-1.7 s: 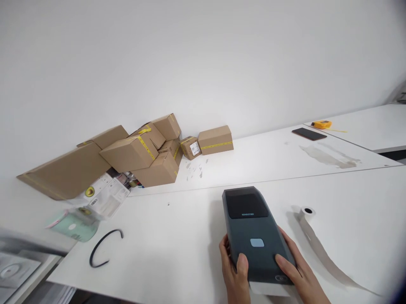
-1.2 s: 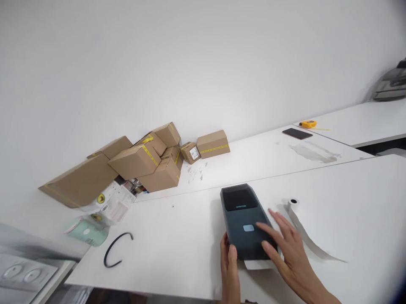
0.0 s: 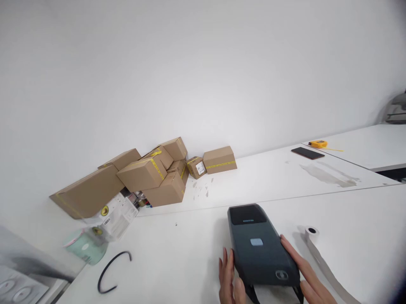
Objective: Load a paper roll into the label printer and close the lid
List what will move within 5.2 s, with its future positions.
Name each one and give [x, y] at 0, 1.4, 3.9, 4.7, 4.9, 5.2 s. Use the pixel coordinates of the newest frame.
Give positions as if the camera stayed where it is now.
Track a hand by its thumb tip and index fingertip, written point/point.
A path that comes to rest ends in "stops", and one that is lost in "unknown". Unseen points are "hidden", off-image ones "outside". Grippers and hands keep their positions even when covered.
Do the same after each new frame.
dark teal label printer: [259, 247] [252, 239] [251, 227] [254, 234] stops
small white paper roll with black core: [311, 235] [311, 235] [311, 235] [286, 229] [282, 228] [255, 242]
left hand: [235, 272]/[232, 252] [235, 225]/[232, 215] [235, 224]/[233, 217] [236, 224]/[236, 219] [236, 224]/[238, 221] [240, 226]/[242, 222]

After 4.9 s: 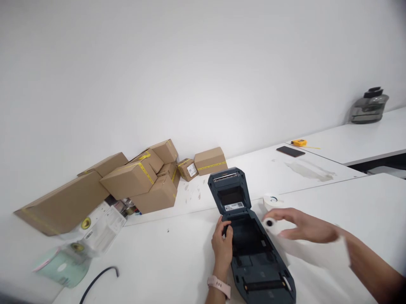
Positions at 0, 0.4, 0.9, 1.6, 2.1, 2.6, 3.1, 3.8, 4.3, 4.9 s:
dark teal label printer: [246, 235] [248, 237] [247, 238] [246, 237] [251, 241] [252, 251] stops
small white paper roll with black core: [272, 226] [248, 243] [248, 239] [249, 246] stops
left hand: [229, 227]/[231, 222] [233, 228]/[235, 224] [235, 245]/[237, 229] outside unknown
right hand: [277, 237]/[265, 229] [247, 249]/[248, 242] [244, 242]/[241, 239] [243, 241]/[239, 239] [237, 173]/[228, 180] [275, 273]/[262, 252] [284, 291]/[265, 266] [284, 291]/[266, 267] [285, 288]/[266, 268] [267, 279]/[256, 259]

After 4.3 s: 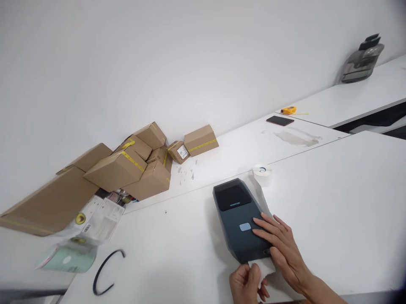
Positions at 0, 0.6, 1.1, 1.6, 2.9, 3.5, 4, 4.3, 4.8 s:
dark teal label printer: [242, 222] [241, 221] [239, 221] [240, 212] [237, 207] [236, 205] [237, 203] [237, 204] [237, 206]
large white label roll: [263, 175] [263, 175] [263, 175] [263, 175] [263, 175] [263, 175] [263, 175] [262, 175] [241, 191]
small white paper roll with black core: [239, 219] [239, 219] [239, 219] [237, 217] hidden [264, 200] [279, 197] [285, 196] [285, 196]
left hand: [256, 260]/[263, 279] [224, 250]/[218, 234] [208, 208]/[205, 200] [224, 206]/[214, 192] [225, 195]/[210, 179] [221, 204]/[212, 181] [221, 202]/[212, 184] [220, 203]/[215, 186] [219, 203]/[223, 202]
right hand: [270, 246]/[254, 232] [255, 241]/[245, 226] [244, 193]/[236, 173] [234, 200]/[230, 203] unknown

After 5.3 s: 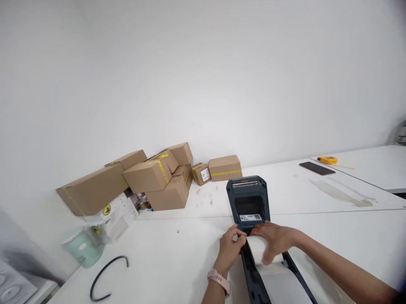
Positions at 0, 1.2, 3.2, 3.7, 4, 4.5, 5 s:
dark teal label printer: [263, 245] [277, 263] [275, 271] [274, 269] [274, 270] [274, 268] [270, 260]
left hand: [246, 238]/[247, 239] [236, 295]/[232, 285] outside [243, 298]/[238, 283] unknown
right hand: [270, 269]/[251, 240] [284, 230]/[273, 227] outside/[295, 282] [287, 303]/[273, 279] outside/[281, 280] outside/[289, 266] [265, 185]/[253, 183]

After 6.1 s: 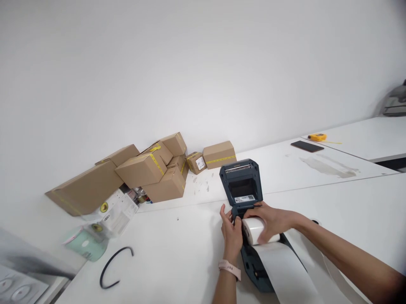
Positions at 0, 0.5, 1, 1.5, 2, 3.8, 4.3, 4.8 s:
dark teal label printer: [257, 228] [258, 227] [258, 226] [257, 226] [258, 227] [261, 228] [269, 236] [266, 243]
large white label roll: [260, 231] [273, 216] [285, 203] [284, 206] stops
small white paper roll with black core: [315, 223] [315, 223] [315, 223] [315, 223] [288, 228] [261, 235] stops
left hand: [236, 217]/[225, 204] [238, 216]/[226, 205] [238, 215]/[226, 205] [237, 215]/[226, 205] [238, 216]/[230, 206] [273, 284]/[286, 292] unknown

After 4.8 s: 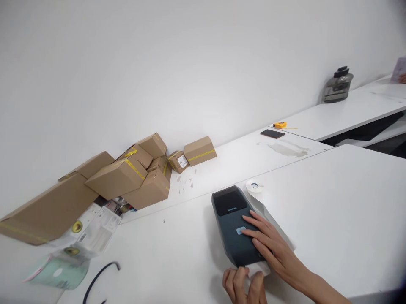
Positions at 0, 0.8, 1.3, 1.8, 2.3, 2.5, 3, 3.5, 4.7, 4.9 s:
dark teal label printer: [239, 226] [239, 224] [240, 227] [238, 224] [237, 222] [238, 222] [234, 216] [235, 213] [234, 211] [235, 209]
small white paper roll with black core: [235, 220] [235, 220] [235, 220] [235, 220] [235, 220] [235, 220] [235, 220] [236, 220] [280, 199] [277, 198]
right hand: [256, 242]/[242, 232] [263, 244]/[252, 224] [271, 254]/[257, 233] [247, 241]/[239, 230] [258, 234]/[249, 209] [236, 188]/[226, 173] [216, 153]/[214, 146] [235, 213]/[234, 218] [281, 200]/[276, 196] [282, 198]/[272, 189]

